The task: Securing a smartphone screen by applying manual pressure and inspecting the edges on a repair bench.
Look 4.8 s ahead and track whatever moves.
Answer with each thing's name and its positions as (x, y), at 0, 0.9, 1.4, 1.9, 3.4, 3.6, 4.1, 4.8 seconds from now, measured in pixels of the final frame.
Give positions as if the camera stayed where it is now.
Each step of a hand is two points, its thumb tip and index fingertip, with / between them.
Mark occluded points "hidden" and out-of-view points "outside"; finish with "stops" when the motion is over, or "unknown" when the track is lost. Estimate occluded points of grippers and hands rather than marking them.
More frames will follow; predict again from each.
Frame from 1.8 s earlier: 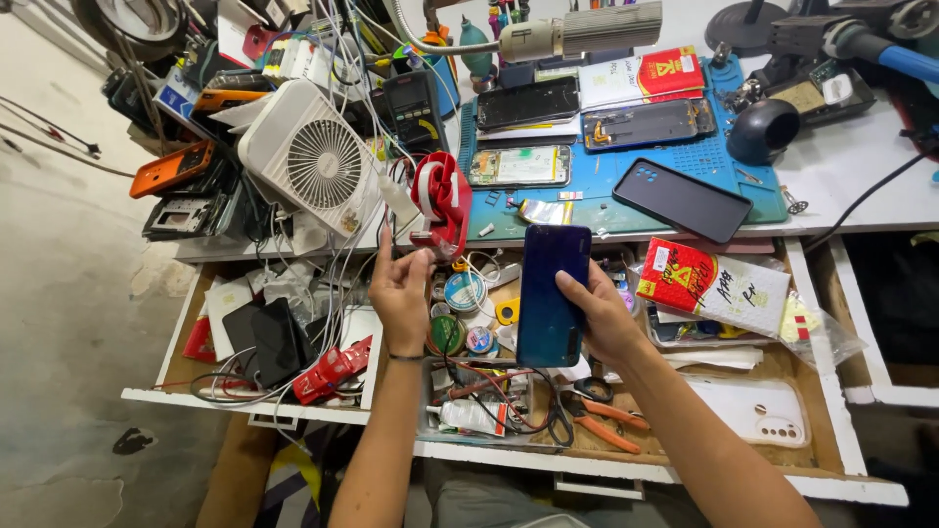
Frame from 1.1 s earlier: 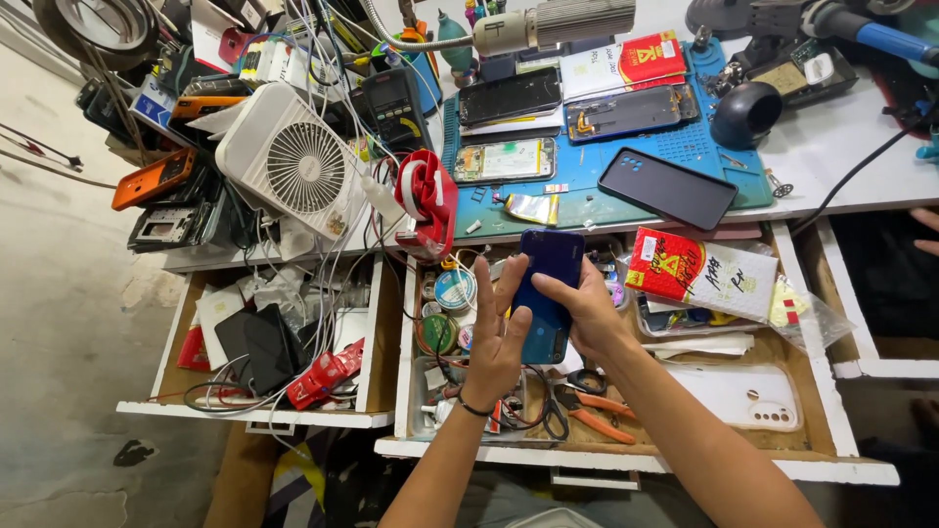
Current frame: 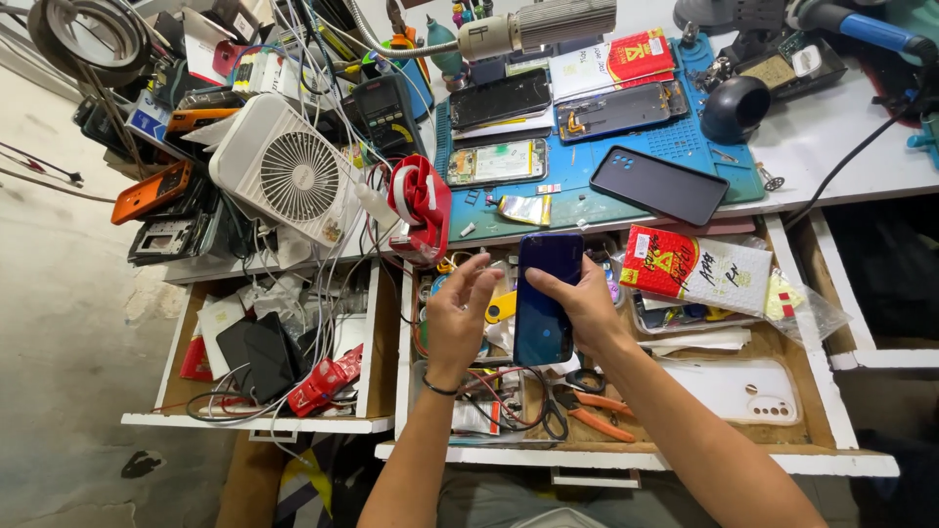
left hand: (492, 275)/(489, 255) (503, 269)/(505, 267) (510, 268)/(513, 267) (511, 270)/(514, 269) (512, 271)/(516, 270) (513, 272)/(515, 271) (513, 273)/(516, 272) (515, 276)/(519, 280)

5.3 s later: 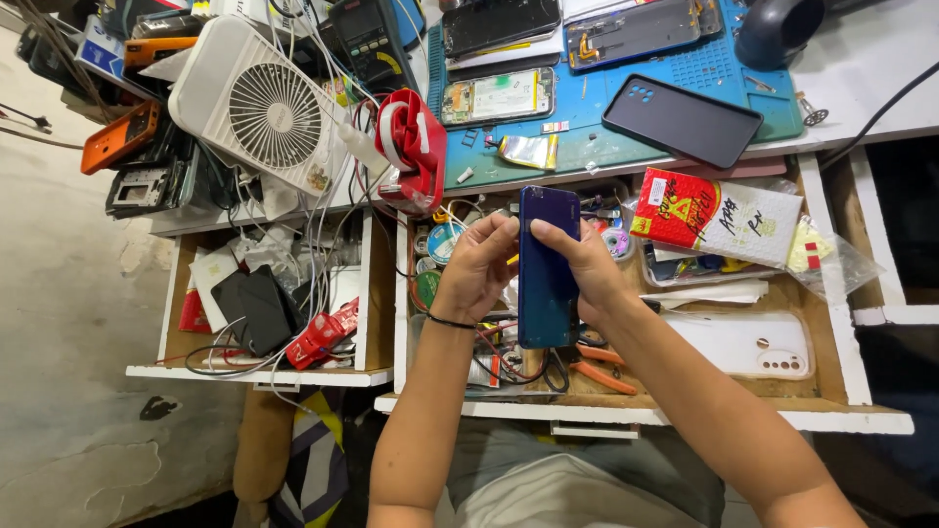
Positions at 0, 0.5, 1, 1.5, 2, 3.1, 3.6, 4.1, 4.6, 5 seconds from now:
blue gradient smartphone: (549, 267) (556, 260) (564, 197) (490, 273) (523, 266) (520, 256) (518, 254) (528, 234) (521, 240) (529, 232)
left hand: (513, 224)/(518, 234) (518, 224)/(562, 218) (533, 251)/(540, 230) (461, 214)/(470, 209) (466, 266)/(492, 236) (489, 254)/(491, 266) (410, 206)/(421, 189) (397, 171)/(400, 178) (387, 173)/(390, 184) (389, 185)/(391, 198)
right hand: (531, 226)/(542, 227) (544, 214)/(553, 219) (622, 188)/(581, 169) (529, 258)/(503, 216) (548, 248)/(533, 210) (523, 263)/(510, 225) (525, 256)/(511, 225) (528, 237)/(524, 203) (524, 246)/(515, 216) (528, 237)/(524, 195)

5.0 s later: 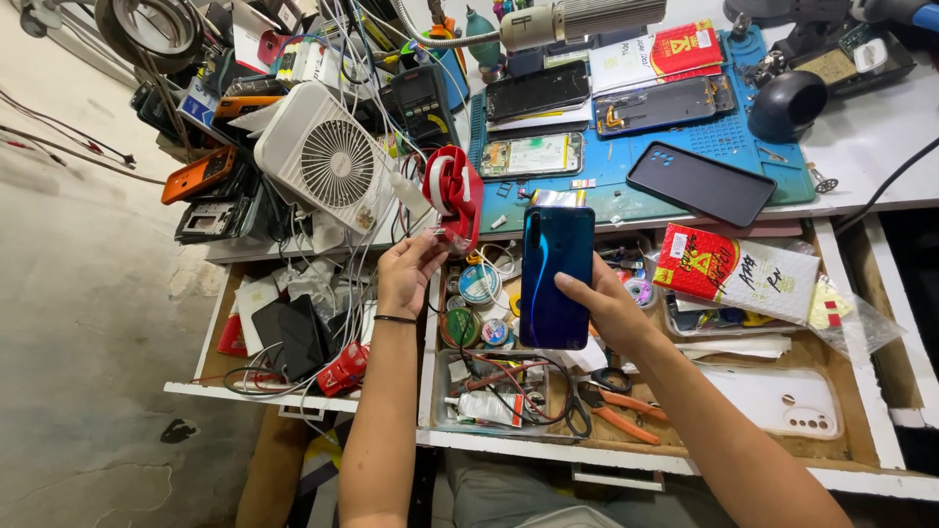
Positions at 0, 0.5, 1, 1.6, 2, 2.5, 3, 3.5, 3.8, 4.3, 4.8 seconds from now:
blue gradient smartphone: (556, 277) (561, 272) (557, 279) (560, 282) (561, 285) (563, 271) (573, 277) (570, 279) (574, 287) (580, 278) (589, 274)
left hand: (429, 230)/(430, 241) (420, 236)/(437, 245) (433, 234)/(426, 228) (437, 239)/(434, 229) (439, 249)/(416, 219) (495, 305)/(468, 263) (546, 312)/(465, 267) (548, 317)/(464, 272) (549, 316)/(471, 270) (529, 303)/(474, 261) (552, 310)/(499, 261)
right hand: (556, 282)/(553, 245) (561, 276)/(558, 239) (606, 252)/(563, 240) (640, 246)/(556, 242) (639, 247)/(557, 242) (620, 245)/(566, 232) (596, 259)/(573, 243) (563, 273)/(568, 255) (558, 278)/(579, 241) (567, 270)/(595, 234) (567, 271)/(606, 231)

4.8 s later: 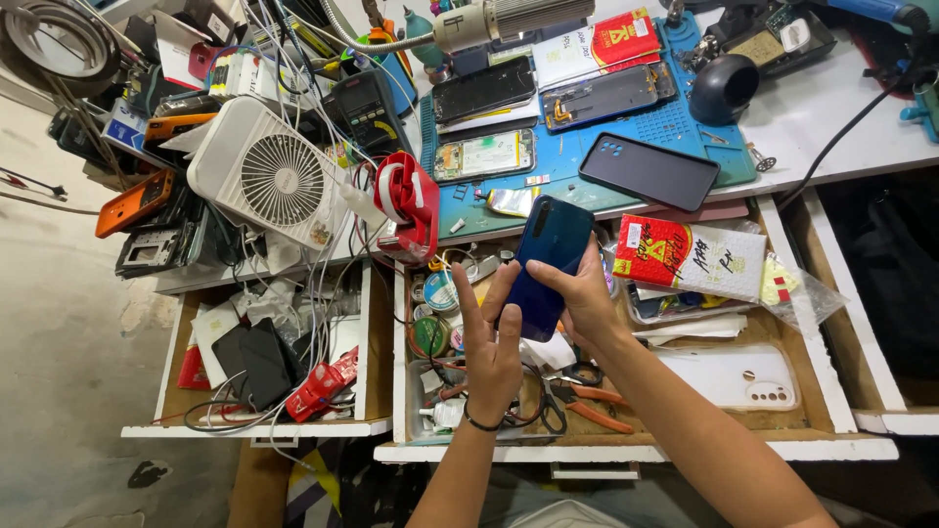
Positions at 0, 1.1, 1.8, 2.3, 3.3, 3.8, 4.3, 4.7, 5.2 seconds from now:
blue gradient smartphone: (546, 268) (539, 280) (540, 280) (537, 280) (549, 277) (540, 287) (544, 288) stops
left hand: (512, 309)/(454, 265) (494, 317)/(469, 265) (500, 277)/(506, 274) (503, 278)/(503, 279) (521, 309)/(497, 274) (510, 238)/(518, 237) (513, 238)/(519, 237) (516, 241)/(519, 236) (516, 246)/(520, 240)
right hand: (525, 268)/(561, 224) (510, 280)/(537, 231) (505, 284)/(536, 222) (506, 284)/(542, 211) (538, 250)/(576, 197) (537, 248)/(559, 211) (533, 248)/(557, 213) stops

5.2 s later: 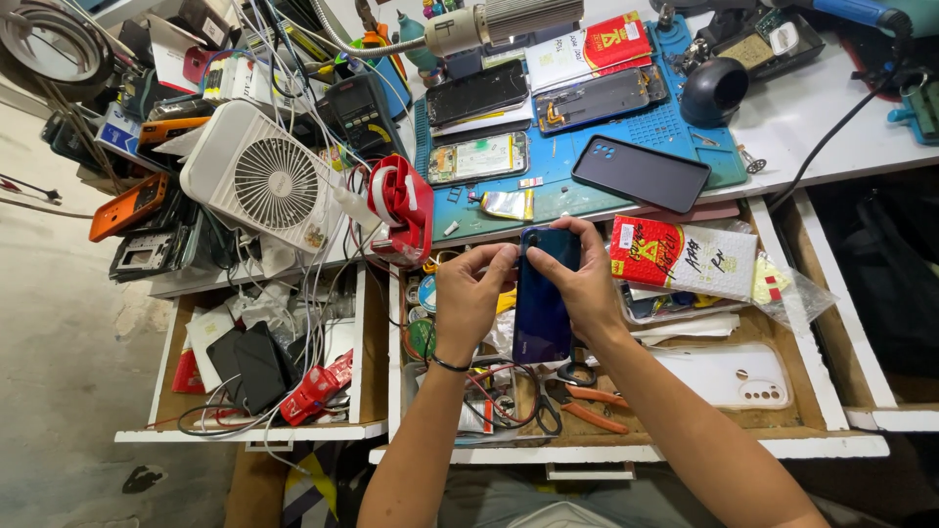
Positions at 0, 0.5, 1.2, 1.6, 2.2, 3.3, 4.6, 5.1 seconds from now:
blue gradient smartphone: (546, 295) (546, 296) (546, 301) (547, 301) (546, 305) (544, 318) (485, 256) (542, 238)
left hand: (513, 251)/(517, 244) (515, 252)/(518, 245) (507, 245)/(514, 246) (517, 250)/(521, 247) (518, 253)/(518, 253) (520, 260)/(526, 265) (462, 259)/(386, 226) (464, 242)/(463, 213)
right hand: (525, 253)/(554, 222) (525, 253)/(554, 225) (527, 256)/(552, 228) (528, 254)/(554, 229) (528, 257)/(550, 229) (535, 261)/(548, 244) (618, 227)/(543, 229) (551, 246)/(538, 243)

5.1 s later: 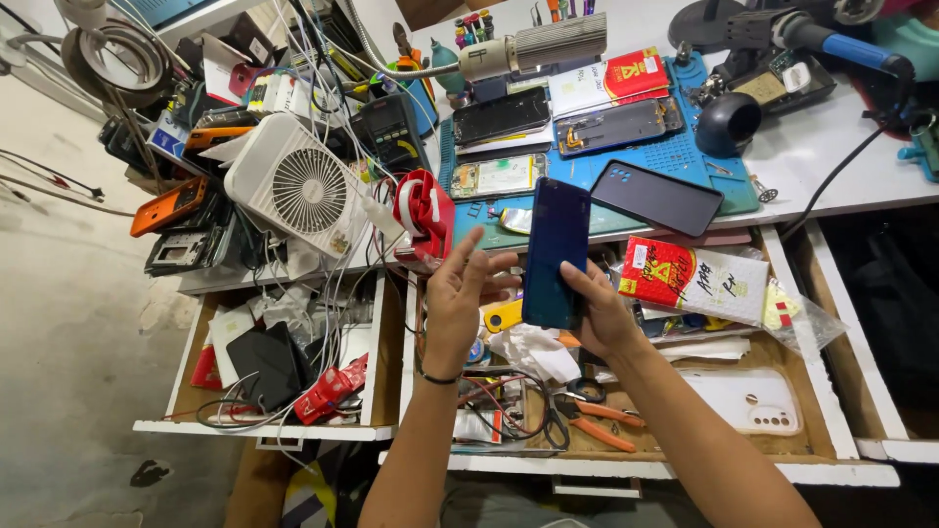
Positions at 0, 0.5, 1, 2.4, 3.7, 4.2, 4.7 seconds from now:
left hand: (483, 252)/(482, 227) (515, 292)/(516, 290) (404, 238)/(405, 245) (399, 259)/(397, 264) (406, 258)/(402, 248) (405, 262)/(403, 247) (402, 265)/(392, 242)
right hand: (564, 261)/(552, 259) (545, 286)/(547, 250) stops

